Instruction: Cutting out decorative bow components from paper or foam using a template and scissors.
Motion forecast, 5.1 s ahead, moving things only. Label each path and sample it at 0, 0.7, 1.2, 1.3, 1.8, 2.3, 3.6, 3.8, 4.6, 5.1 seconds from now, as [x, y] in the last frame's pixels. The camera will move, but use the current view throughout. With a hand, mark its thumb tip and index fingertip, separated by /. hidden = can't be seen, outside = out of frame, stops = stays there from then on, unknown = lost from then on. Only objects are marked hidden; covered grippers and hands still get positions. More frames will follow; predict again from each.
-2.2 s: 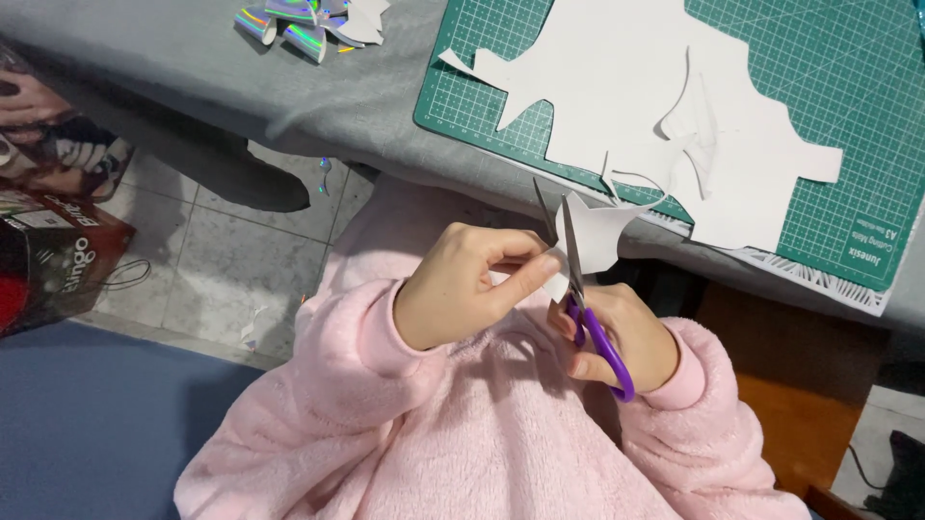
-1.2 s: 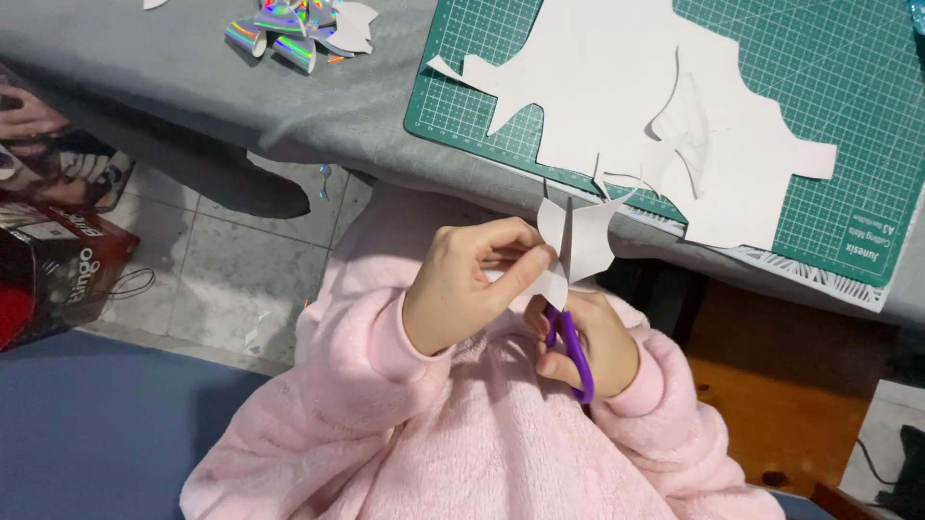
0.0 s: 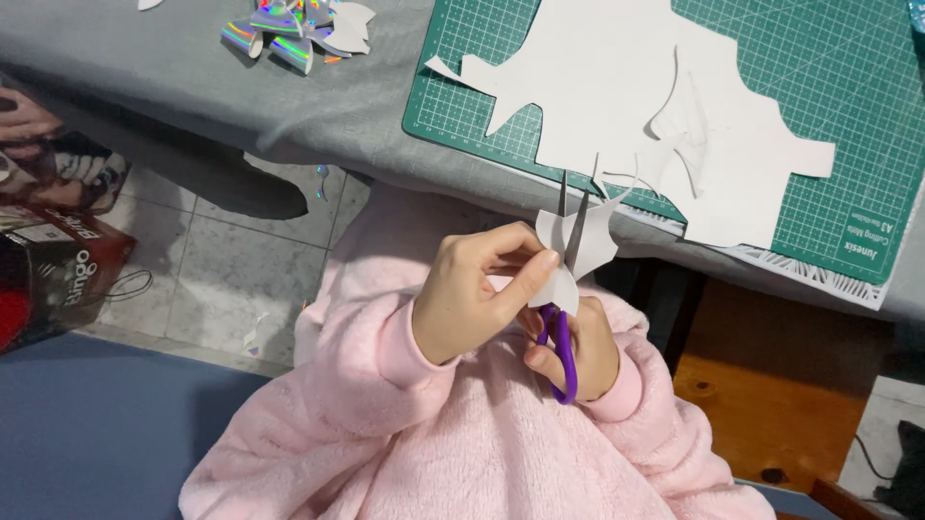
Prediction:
purple-handled scissors: [559, 300] [563, 295] [564, 295] [564, 296] [565, 294] [569, 296] [592, 273] [598, 258] [613, 185] [683, 238]
white bow-shaped cutout: [556, 264] [569, 266] [569, 266] [568, 266] [563, 269] [559, 273] [570, 264] [572, 246] [571, 148] [560, 23]
pointed white foam scrap: [597, 238] [609, 245] [605, 245] [605, 245] [603, 250] [597, 253] [603, 243] [605, 226] [594, 142] [586, 89]
left hand: [551, 258]/[544, 265] [559, 246]/[557, 247] [558, 247]/[557, 252] [558, 247]/[554, 251] [555, 252]/[552, 261] [550, 255]/[548, 259] [566, 244]/[566, 252] [566, 222]/[571, 228] [569, 134]/[574, 155] [530, 33]/[526, 35]
right hand: [527, 358]/[538, 335] [540, 365]/[526, 311] [536, 364]/[520, 314] [540, 363]/[523, 313] [539, 357]/[523, 303] [546, 362]/[543, 335] [585, 342]/[568, 329] [587, 319]/[570, 313] [586, 239]/[596, 258] [631, 289]/[642, 295]

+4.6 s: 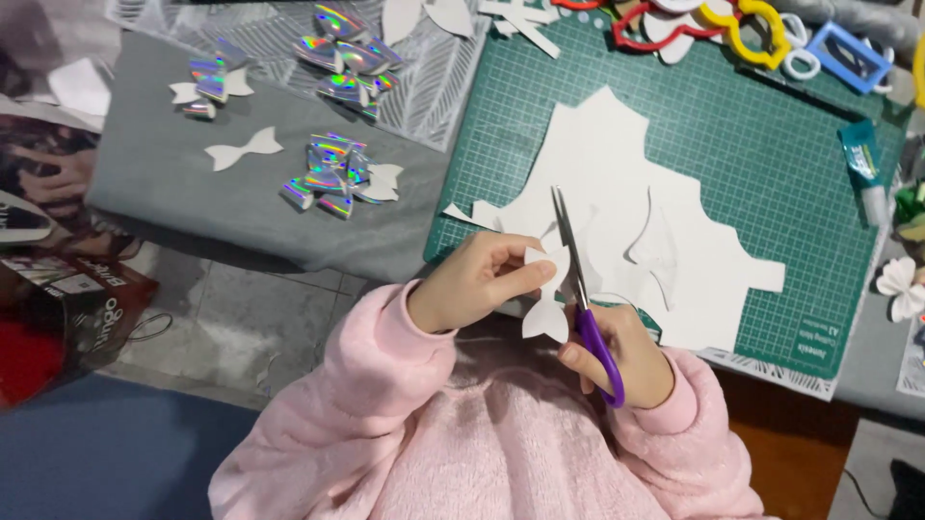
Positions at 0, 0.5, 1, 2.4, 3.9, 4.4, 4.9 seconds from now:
purple-handled scissors: [582, 303] [641, 346] [761, 396] [821, 286] stops
white bow-shaped cutout: [546, 293] [537, 243] [540, 16] outside stops
pointed white foam scrap: [570, 259] [565, 217] [565, 217] [580, 264] [569, 270] stops
blue rectangular template: [847, 58] [847, 58] [847, 58] [847, 58] hidden [597, 274] [583, 266]
left hand: [547, 272]/[551, 283] [514, 229]/[512, 220] outside [570, 260]/[559, 245] [510, 277]/[508, 264] [541, 279]/[549, 234] [551, 281]/[556, 240]
right hand: [560, 351]/[570, 355] [597, 382]/[607, 383] [691, 401]/[691, 402] [883, 291]/[914, 262] unknown

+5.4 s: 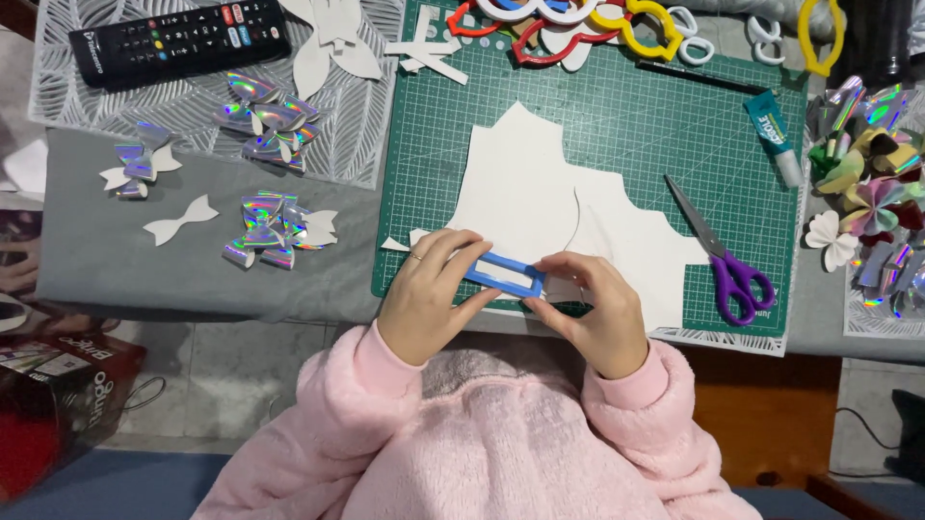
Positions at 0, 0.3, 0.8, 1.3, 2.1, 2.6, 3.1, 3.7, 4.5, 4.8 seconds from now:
large white foam sheet: [551, 208] [551, 208] [551, 208] [558, 203] [595, 181] stops
blue rectangular template: [504, 273] [563, 254] [584, 250] [587, 259] [569, 267] [484, 287] stops
white foam scrap with thin hooked tail: hidden hidden hidden hidden [569, 291] [593, 275] [577, 280] stops
left hand: [493, 292]/[484, 244] [485, 293]/[471, 234] [468, 280]/[464, 260] [481, 263]/[481, 241] [450, 300]/[460, 278] [475, 302]/[469, 252] [482, 302]/[478, 263] [481, 301]/[483, 263] stops
right hand: [530, 301]/[550, 258] [582, 285]/[617, 251] [607, 280]/[647, 254] [608, 290]/[645, 261] [592, 299]/[624, 271] [510, 307]/[534, 286] [521, 313]/[533, 298] [533, 313]/[531, 302] stops

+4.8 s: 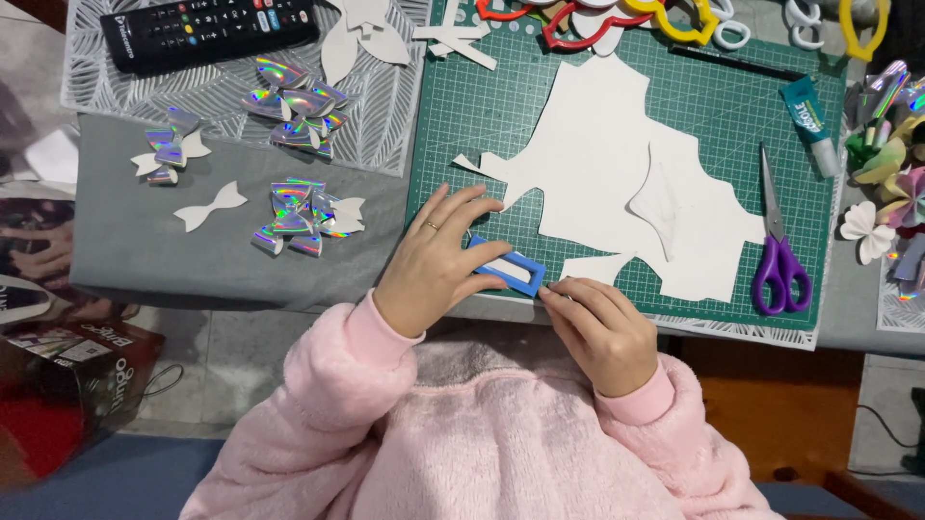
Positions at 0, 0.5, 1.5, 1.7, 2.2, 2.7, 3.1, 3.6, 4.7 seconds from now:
black pencil: [736, 62] [736, 62] [736, 62] [736, 62] [736, 62] [736, 62] [736, 62] [736, 62] [822, 48]
right hand: [553, 299]/[552, 290] [552, 299]/[553, 290] [554, 302]/[552, 291] [554, 304]/[551, 291] [555, 304]/[552, 291] [557, 303]/[552, 290] [556, 303]/[553, 290] [555, 302]/[553, 289] [788, 62]/[796, 47]

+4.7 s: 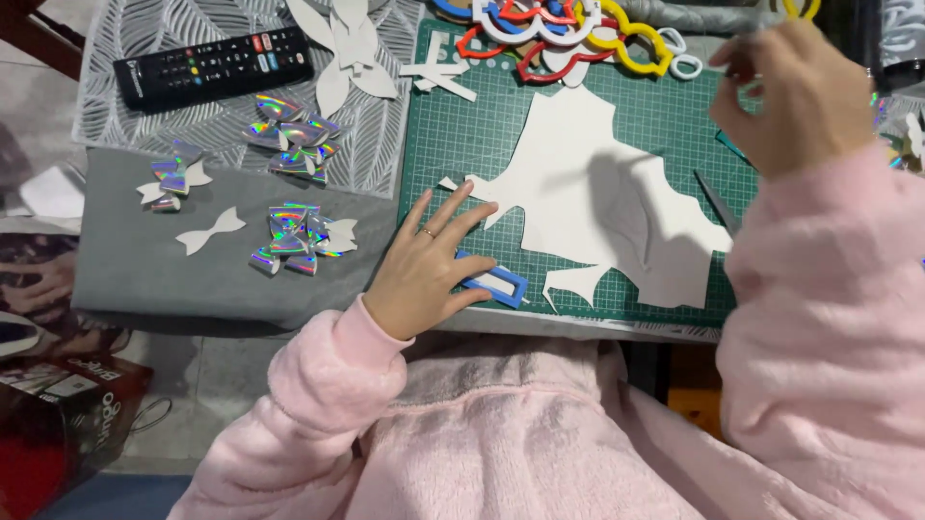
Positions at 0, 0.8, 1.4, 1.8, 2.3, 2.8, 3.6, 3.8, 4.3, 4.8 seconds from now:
black pencil: [744, 72] [592, 334] [535, 322] [586, 326] [600, 314] [553, 303] [579, 323] [543, 311] [601, 317] [548, 297]
right hand: [724, 85]/[729, 72] [547, 302]/[571, 308] [487, 291]/[507, 292] [535, 293]/[559, 298] [547, 290]/[573, 294] [502, 280]/[527, 280] [529, 290]/[548, 296] [494, 285]/[513, 284] [541, 289]/[565, 292] [498, 277]/[518, 279]

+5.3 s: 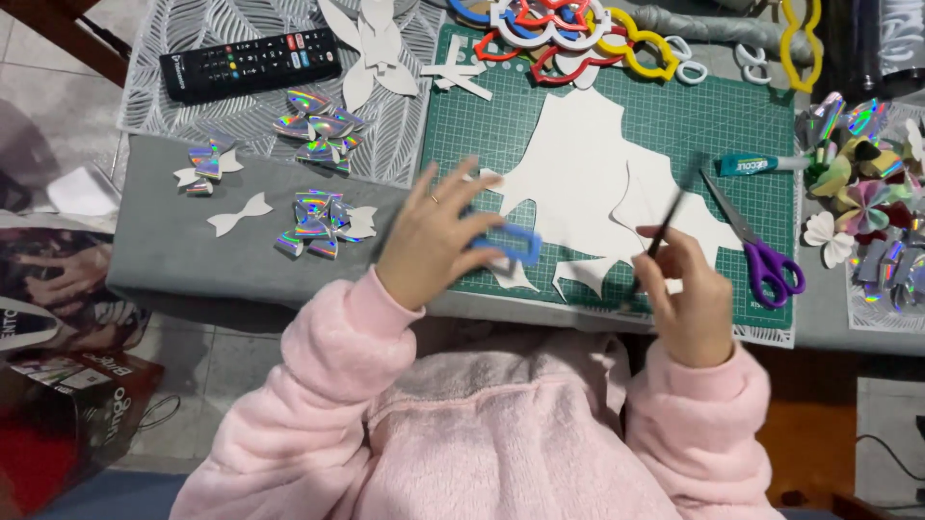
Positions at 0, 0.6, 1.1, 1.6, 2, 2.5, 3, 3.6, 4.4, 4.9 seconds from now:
purple-handled scissors: [752, 243] [755, 250] [758, 253] [824, 304] [591, 355] [582, 379] [526, 413] stops
pointed white foam scrap: [512, 274] [512, 274] [512, 276] [511, 274] [529, 339] [518, 349] [514, 340] [516, 345] stops
blue rectangular template: [506, 241] [493, 189] stops
left hand: [499, 269]/[498, 238] [505, 280]/[512, 253] [494, 271]/[498, 255] [503, 291]/[500, 268] [523, 342]/[520, 323] [514, 384]/[510, 370] stops
right hand: [631, 259]/[646, 237] [755, 286]/[772, 276] [768, 297]/[789, 249] [748, 308]/[785, 301] [544, 376]/[563, 358] [538, 398]/[553, 381] [508, 468]/[513, 428] [507, 465]/[513, 427] stops

